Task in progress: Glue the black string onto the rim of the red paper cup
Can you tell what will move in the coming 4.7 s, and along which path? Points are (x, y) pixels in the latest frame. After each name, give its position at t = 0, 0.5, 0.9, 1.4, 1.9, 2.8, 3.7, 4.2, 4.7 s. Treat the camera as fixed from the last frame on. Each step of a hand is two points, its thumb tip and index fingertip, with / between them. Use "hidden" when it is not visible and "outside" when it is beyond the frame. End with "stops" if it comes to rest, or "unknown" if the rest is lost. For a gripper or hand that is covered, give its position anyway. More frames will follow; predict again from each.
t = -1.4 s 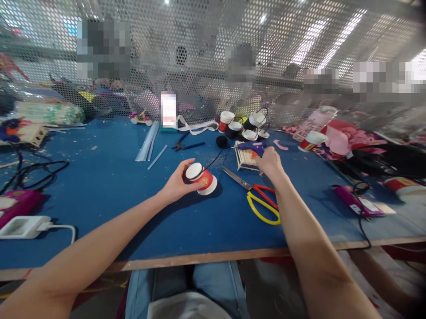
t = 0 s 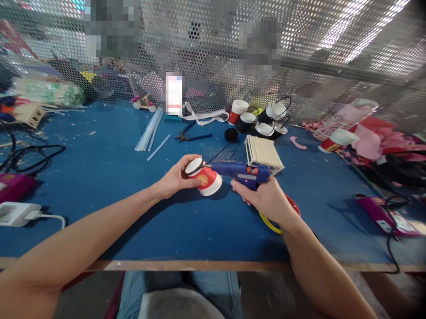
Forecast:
blue hot glue gun: (244, 173) (241, 178) (241, 179) (243, 177) (246, 175) (244, 178) (246, 175) (244, 172) (283, 135)
right hand: (231, 183)/(240, 192) (233, 185)/(235, 190) (233, 185)/(234, 186) (234, 185)/(239, 190) (234, 184)/(246, 192) (235, 187)/(238, 193) (235, 184)/(244, 193) (234, 180)/(235, 183) (274, 141)/(275, 152)

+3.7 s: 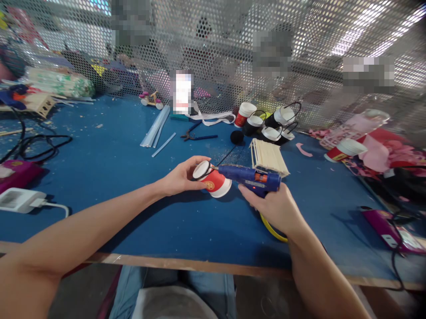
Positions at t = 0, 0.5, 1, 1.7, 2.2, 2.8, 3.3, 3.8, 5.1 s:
red paper cup: (214, 181) (215, 180) (213, 179) (208, 175) (204, 174) (190, 152) (204, 187) (206, 190) (210, 195)
blue hot glue gun: (253, 178) (251, 175) (290, 141) (277, 157) stops
black string: (218, 163) (219, 162) (220, 160) (217, 157) (217, 154) (197, 124) (220, 160) (222, 169) (224, 168)
left hand: (208, 188)/(212, 161) (208, 189)/(211, 158) (210, 185)/(206, 162) (206, 179)/(205, 156) (199, 175)/(202, 150) (188, 156)/(189, 132) (202, 182)/(208, 160) (208, 186)/(208, 165) (208, 193)/(212, 165)
right hand: (241, 187)/(249, 196) (240, 182)/(240, 185) (282, 146)/(282, 157) (253, 151)/(244, 144) (231, 168)/(230, 182) (221, 200)/(220, 215) (225, 158)/(208, 160) (228, 161)/(226, 165) (219, 167)/(222, 178)

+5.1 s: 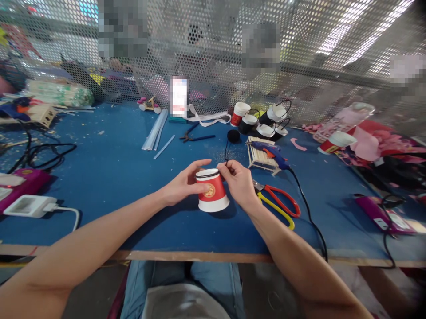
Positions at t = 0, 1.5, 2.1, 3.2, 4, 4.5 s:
red paper cup: (212, 191) (202, 187) (203, 182) (206, 185) stops
black string: (223, 165) (217, 172) (215, 171) (214, 173) stops
left hand: (210, 188)/(212, 162) (208, 190)/(207, 162) (209, 183)/(205, 158) (212, 183)/(206, 161) (204, 177)/(202, 175) (204, 178)/(203, 176)
right hand: (218, 164)/(222, 174) (218, 177)/(218, 183) (218, 174)/(214, 171) (211, 179)/(209, 174) stops

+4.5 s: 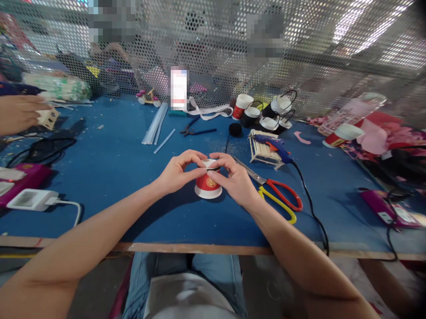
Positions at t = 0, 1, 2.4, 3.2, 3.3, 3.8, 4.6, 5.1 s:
red paper cup: (208, 181) (206, 183) (216, 181) (214, 181) (215, 181) (216, 184) (215, 180) (215, 180)
black string: (215, 168) (214, 170) (218, 162) (218, 164) (218, 164) (220, 163) stops
left hand: (205, 172)/(203, 169) (207, 181)/(198, 172) (212, 186)/(212, 161) (211, 183)/(211, 159) (211, 185)/(211, 160) (212, 188)/(216, 159) (213, 178)/(207, 157) (210, 177)/(205, 156)
right hand: (210, 174)/(210, 169) (203, 178)/(201, 167) (220, 159)/(219, 161) (222, 160)/(224, 163) (222, 160)/(224, 163) (218, 163)/(220, 166) (222, 160)/(223, 166) (223, 160)/(223, 165)

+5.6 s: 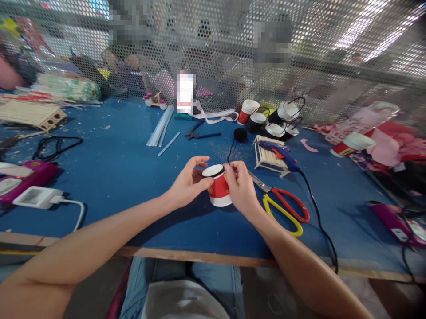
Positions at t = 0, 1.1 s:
left hand: (213, 180)/(210, 161) (219, 189)/(219, 161)

